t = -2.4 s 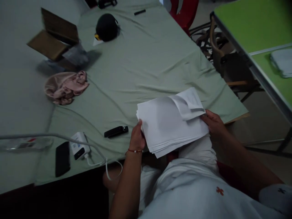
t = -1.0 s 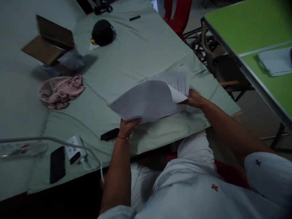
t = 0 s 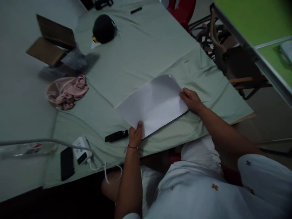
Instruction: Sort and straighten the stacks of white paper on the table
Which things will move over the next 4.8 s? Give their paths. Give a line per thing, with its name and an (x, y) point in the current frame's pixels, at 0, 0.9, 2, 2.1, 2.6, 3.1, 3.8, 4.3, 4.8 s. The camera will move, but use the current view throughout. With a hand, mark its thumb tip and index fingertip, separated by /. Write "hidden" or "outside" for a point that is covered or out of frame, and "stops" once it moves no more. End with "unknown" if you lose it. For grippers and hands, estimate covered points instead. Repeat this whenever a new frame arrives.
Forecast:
stack of white paper: (154, 105) (153, 104) (153, 107) (153, 107) (154, 106) (154, 106) (149, 104) (147, 105) (147, 106)
left hand: (141, 121)/(142, 122) (145, 123)/(139, 119) (147, 121)/(142, 116) (147, 120)/(142, 115) (147, 121)/(142, 116) (149, 123)/(143, 114) (147, 122)/(140, 114) stops
right hand: (177, 94)/(184, 97) (176, 102)/(179, 103) (166, 121)/(170, 117) (166, 122)/(169, 117) (166, 122)/(170, 119) (165, 121)/(170, 118) (178, 95)/(178, 95) (174, 102)/(177, 97) (174, 102)/(178, 97)

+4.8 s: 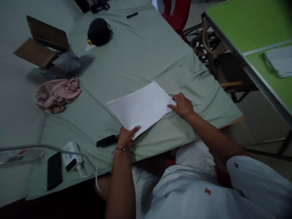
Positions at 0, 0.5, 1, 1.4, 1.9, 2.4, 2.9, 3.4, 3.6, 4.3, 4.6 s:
stack of white paper: (141, 109) (141, 109) (143, 108) (143, 109) (144, 110) (144, 109) (143, 108) (140, 106) (142, 107) (149, 102) (150, 108)
right hand: (169, 106)/(172, 100) (171, 103)/(173, 102) (176, 100)/(175, 102) (175, 101)/(174, 101) (165, 119)/(168, 117) (164, 119)/(167, 117) (163, 119)/(166, 117) (168, 103)/(170, 93) (169, 103)/(169, 102) (170, 104)/(173, 106) (169, 108)/(174, 110)

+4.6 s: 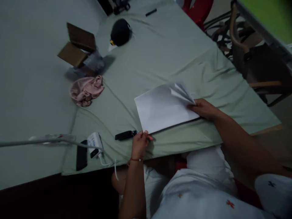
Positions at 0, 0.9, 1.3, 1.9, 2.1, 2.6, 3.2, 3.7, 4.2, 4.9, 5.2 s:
stack of white paper: (165, 108) (153, 117) (156, 116) (155, 116) (154, 115) (152, 115) (163, 106) (166, 101) (168, 96) (168, 90) (168, 90)
left hand: (149, 131)/(148, 137) (134, 143)/(134, 145) (136, 141)/(136, 143) (136, 139)/(136, 142) (134, 140)/(134, 142) (131, 151)/(128, 134) (135, 141)/(134, 134) (152, 114)/(151, 112) (154, 118)/(149, 115) (152, 115)/(149, 119) (147, 115)/(149, 119)
right hand: (185, 110)/(190, 112) (171, 116)/(173, 118) (174, 117)/(177, 119) (173, 117)/(176, 119) (171, 117)/(173, 119) (169, 117)/(171, 119) (182, 105)/(186, 106) (187, 98)/(187, 99) (191, 93)/(192, 93) (192, 89)/(195, 90) (192, 91)/(195, 90)

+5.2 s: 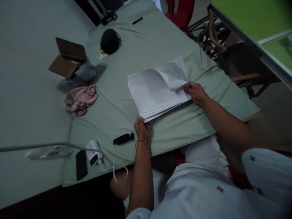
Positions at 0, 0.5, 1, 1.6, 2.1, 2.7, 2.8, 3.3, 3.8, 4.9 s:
stack of white paper: (159, 90) (159, 91) (158, 91) (159, 91) (159, 91) (160, 93) (160, 93) (160, 98) (162, 99) (160, 92)
left hand: (142, 116)/(144, 120) (143, 115)/(143, 120) (147, 121)/(140, 116) (148, 119)/(140, 115) (148, 119)/(140, 115) (146, 118)/(137, 117) (146, 117)/(140, 118) (143, 117)/(142, 121) (144, 118)/(143, 121) (146, 117)/(145, 118)

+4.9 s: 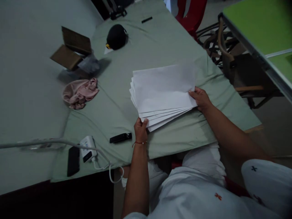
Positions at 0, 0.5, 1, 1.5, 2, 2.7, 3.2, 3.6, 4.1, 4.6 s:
stack of white paper: (163, 94) (164, 94) (164, 97) (164, 97) (165, 99) (165, 97) (165, 95) (165, 97) (167, 103) (164, 105)
left hand: (146, 118)/(145, 119) (147, 121)/(144, 120) (144, 117)/(138, 115) (145, 118)/(139, 118) (142, 117)/(142, 121) (143, 117)/(141, 120) (146, 118)/(141, 120) (140, 118)/(142, 119) (141, 116)/(140, 120) (139, 117)/(142, 116)

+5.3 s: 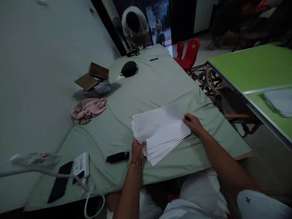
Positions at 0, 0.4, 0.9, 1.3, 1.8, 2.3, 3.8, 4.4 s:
stack of white paper: (161, 130) (163, 132) (165, 131) (167, 132) (168, 130) (169, 131) stops
left hand: (147, 140)/(142, 133) (143, 139)/(142, 135) (143, 136)/(140, 134) stops
right hand: (183, 120)/(183, 119) (182, 118)/(183, 119) (184, 119)/(185, 120) (186, 117)/(185, 117) (189, 116)/(188, 115) (189, 116)/(188, 115) (184, 120)/(185, 120) (186, 118)/(187, 118)

